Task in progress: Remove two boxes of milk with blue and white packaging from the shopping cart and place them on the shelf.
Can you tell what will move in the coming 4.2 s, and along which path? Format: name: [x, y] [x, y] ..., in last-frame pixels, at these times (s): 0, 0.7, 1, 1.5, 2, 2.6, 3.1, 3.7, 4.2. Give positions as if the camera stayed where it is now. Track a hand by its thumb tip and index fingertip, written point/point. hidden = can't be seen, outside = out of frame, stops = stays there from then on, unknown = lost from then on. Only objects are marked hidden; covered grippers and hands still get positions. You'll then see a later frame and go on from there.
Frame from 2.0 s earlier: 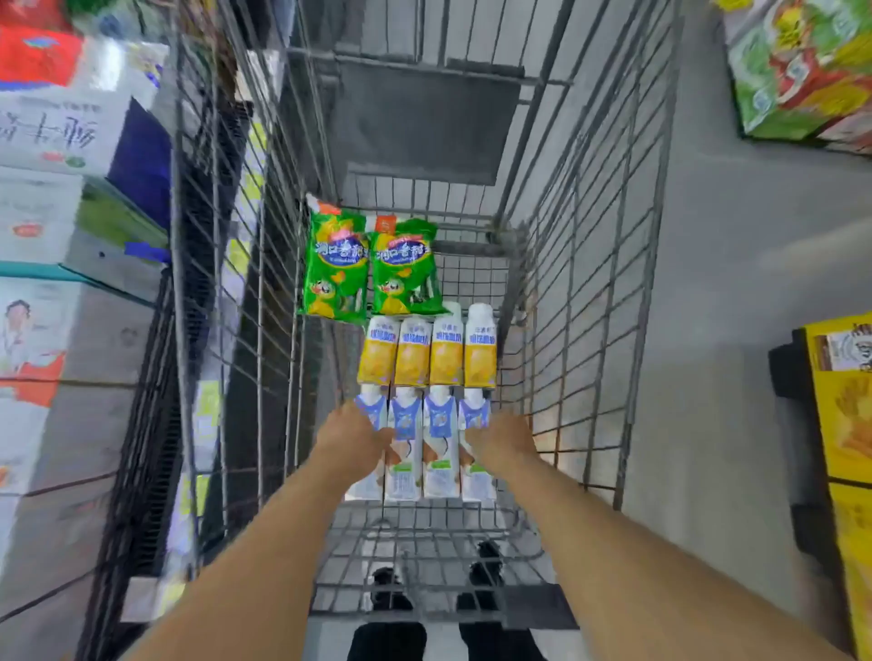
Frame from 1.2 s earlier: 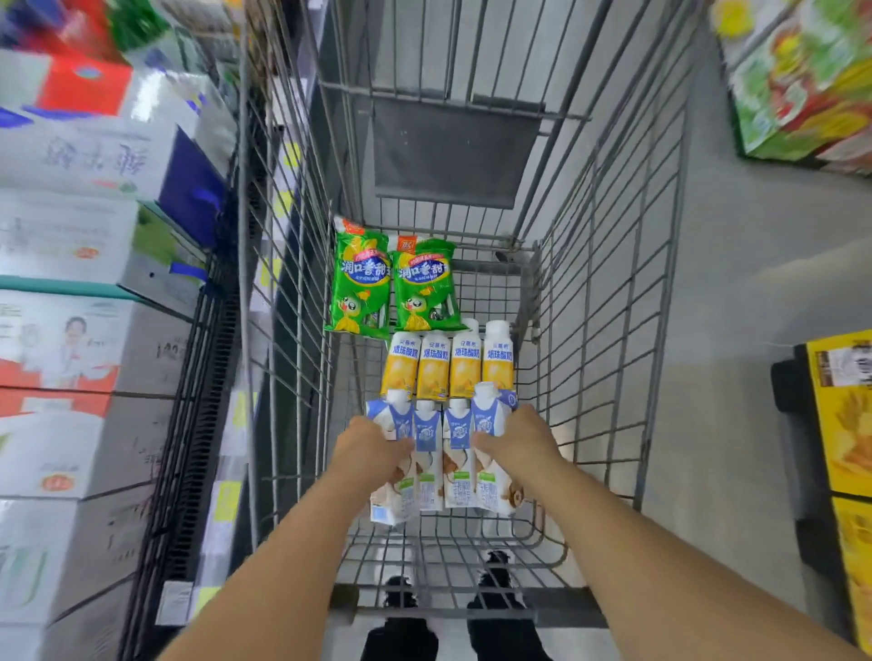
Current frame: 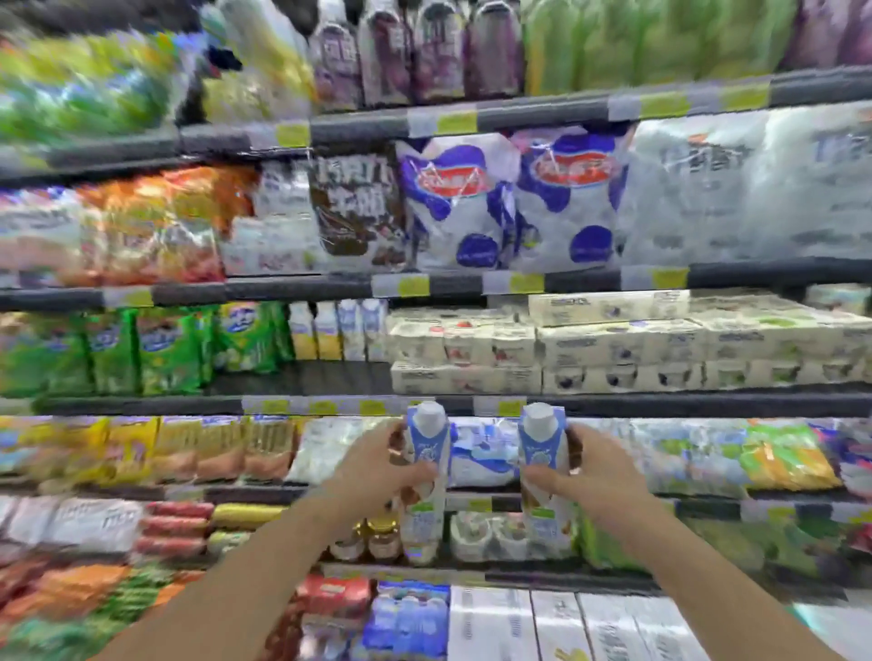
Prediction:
blue and white milk carton: [425, 480] [298, 343] [317, 343] [334, 340] stops
blue and white milk carton: [545, 477] [342, 343] [358, 346] [361, 341] stops
left hand: [436, 473]/[429, 446] [312, 344]/[304, 335] [330, 345]/[326, 332] [345, 356]/[341, 339] [348, 354]/[345, 338] [331, 363]/[322, 355] [436, 386]/[444, 356] outside outside
right hand: [521, 476]/[543, 455] [328, 343]/[347, 335] [348, 348]/[365, 335] [357, 340]/[369, 335] [357, 337]/[373, 332] [349, 340]/[376, 318] [484, 408]/[534, 384] unknown

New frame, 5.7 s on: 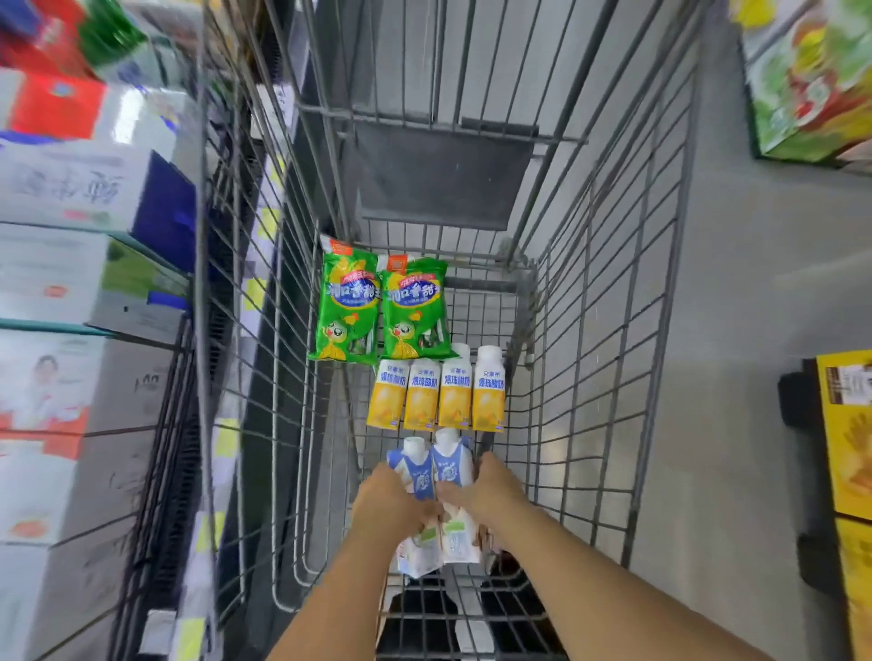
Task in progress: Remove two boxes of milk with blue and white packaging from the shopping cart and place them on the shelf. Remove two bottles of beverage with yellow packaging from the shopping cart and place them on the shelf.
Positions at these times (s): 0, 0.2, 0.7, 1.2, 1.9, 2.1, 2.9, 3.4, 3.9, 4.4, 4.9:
blue and white milk carton: [455, 495] [475, 482] hidden hidden hidden hidden hidden hidden hidden hidden hidden
left hand: [442, 510]/[405, 494] [446, 497]/[411, 453] unknown
right hand: [435, 486]/[466, 475] [437, 484]/[464, 456] unknown

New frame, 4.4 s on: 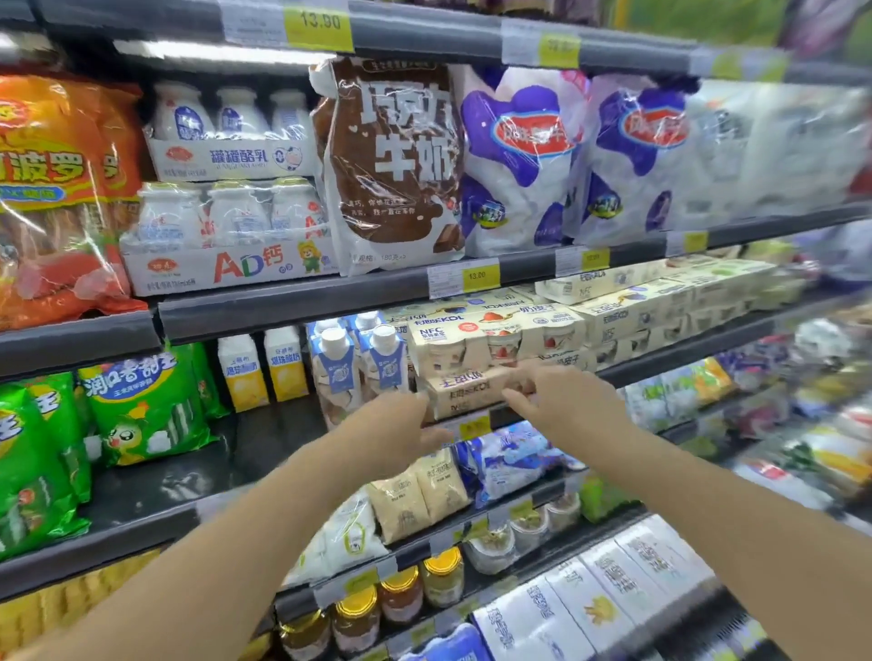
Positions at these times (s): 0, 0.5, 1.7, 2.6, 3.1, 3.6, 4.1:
left hand: [454, 433]/[424, 425] [771, 478]/[735, 410] outside outside outside outside outside
right hand: [502, 389]/[522, 394] outside outside outside outside outside outside

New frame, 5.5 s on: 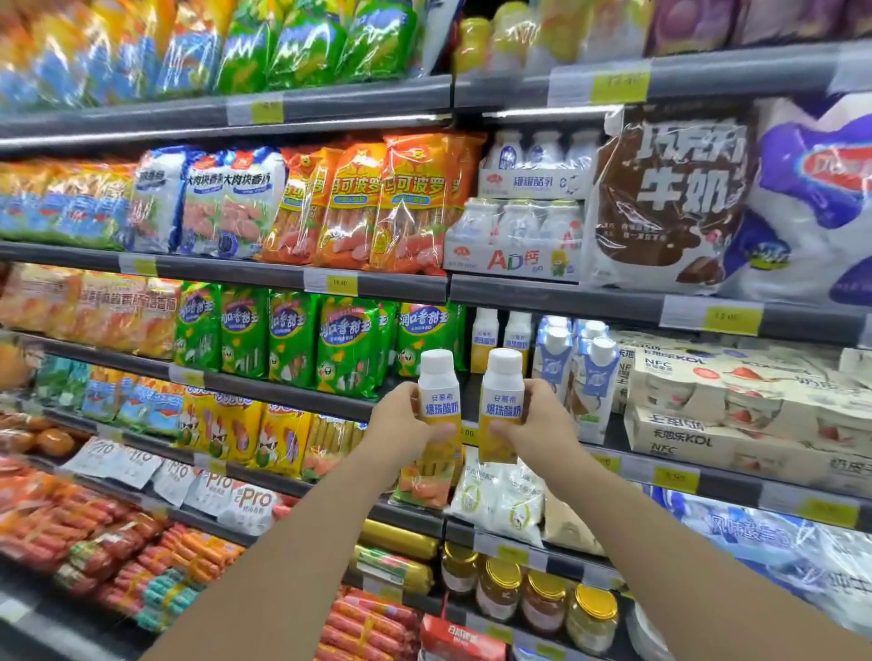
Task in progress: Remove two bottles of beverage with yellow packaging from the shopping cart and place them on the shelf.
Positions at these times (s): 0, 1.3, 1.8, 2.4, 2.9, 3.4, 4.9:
yellow and white drink bottle: [439, 405] [462, 357] [467, 357] [476, 355] stops
yellow and white drink bottle: [501, 405] [495, 361] [506, 360] stops
left hand: [455, 430]/[437, 402] [471, 373]/[460, 356] [472, 374]/[464, 355] [481, 372]/[471, 355] [481, 371]/[472, 356] [474, 385]/[460, 359] unknown
right hand: [490, 426]/[507, 394] [476, 367]/[495, 356] [494, 367]/[516, 365] [497, 372]/[523, 366] [482, 372]/[522, 368] [476, 387]/[500, 377] unknown

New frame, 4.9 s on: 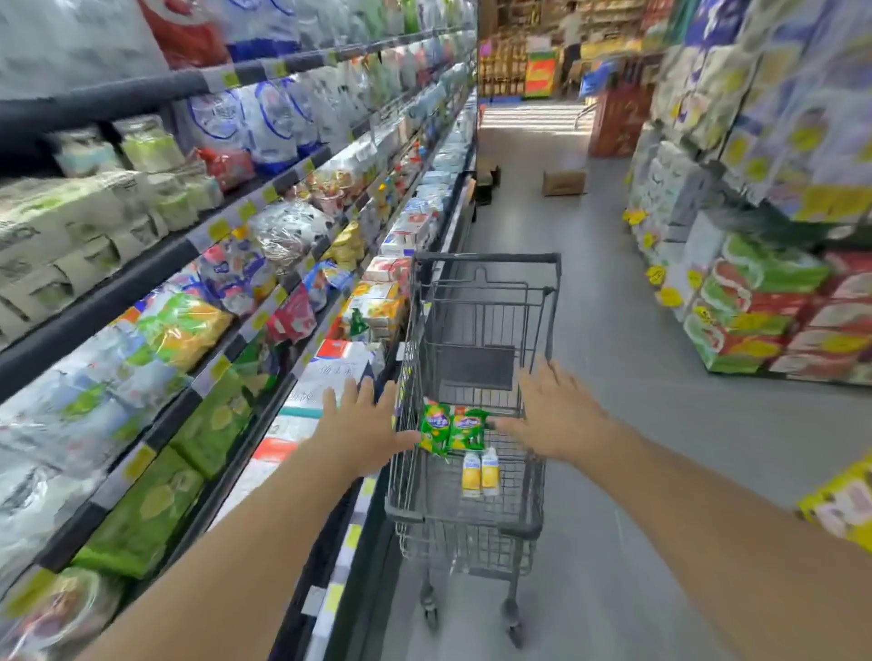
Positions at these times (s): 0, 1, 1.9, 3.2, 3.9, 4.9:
yellow and white drink bottle: [471, 474] [471, 474] [472, 476] [274, 362] hidden hidden
yellow and white drink bottle: [490, 472] [490, 472] [490, 476] [325, 320] hidden hidden
left hand: [418, 429]/[389, 375] [479, 450]/[467, 453] [480, 474]/[469, 487] [297, 369]/[284, 375] unknown
right hand: [495, 414]/[524, 361] [505, 429]/[511, 432] [477, 472]/[490, 480] [315, 329]/[316, 315] unknown

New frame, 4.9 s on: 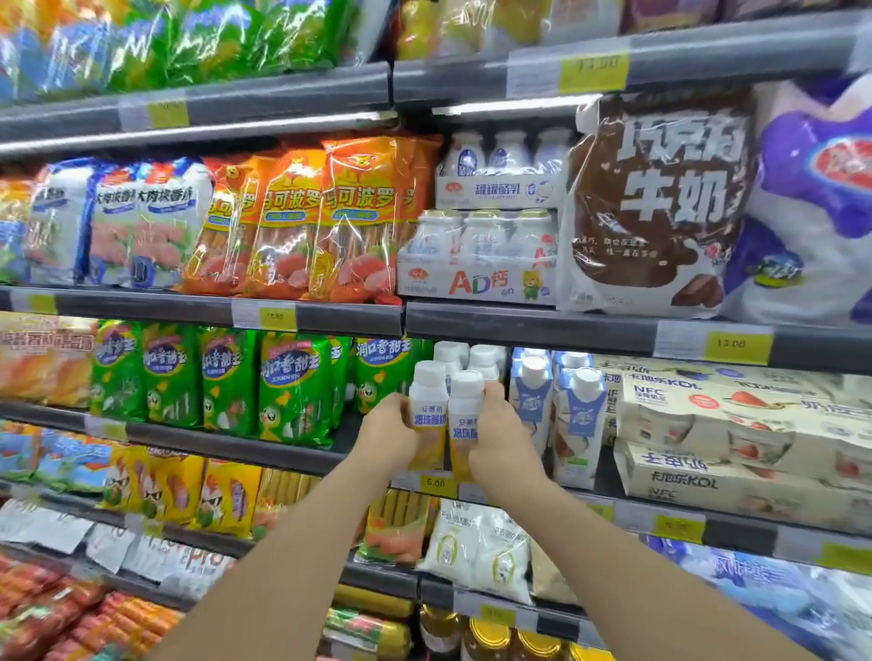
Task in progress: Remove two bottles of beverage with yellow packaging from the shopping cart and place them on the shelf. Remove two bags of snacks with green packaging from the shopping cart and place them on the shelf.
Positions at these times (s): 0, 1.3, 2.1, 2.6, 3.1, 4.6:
yellow and white drink bottle: [428, 414] [437, 405] [442, 404] [442, 404] hidden hidden
left hand: [439, 436]/[423, 412] [437, 419]/[429, 399] [446, 435]/[429, 436] outside/[817, 587] unknown
right hand: [474, 442]/[476, 400] [459, 411]/[505, 393] [488, 436]/[525, 459] outside unknown

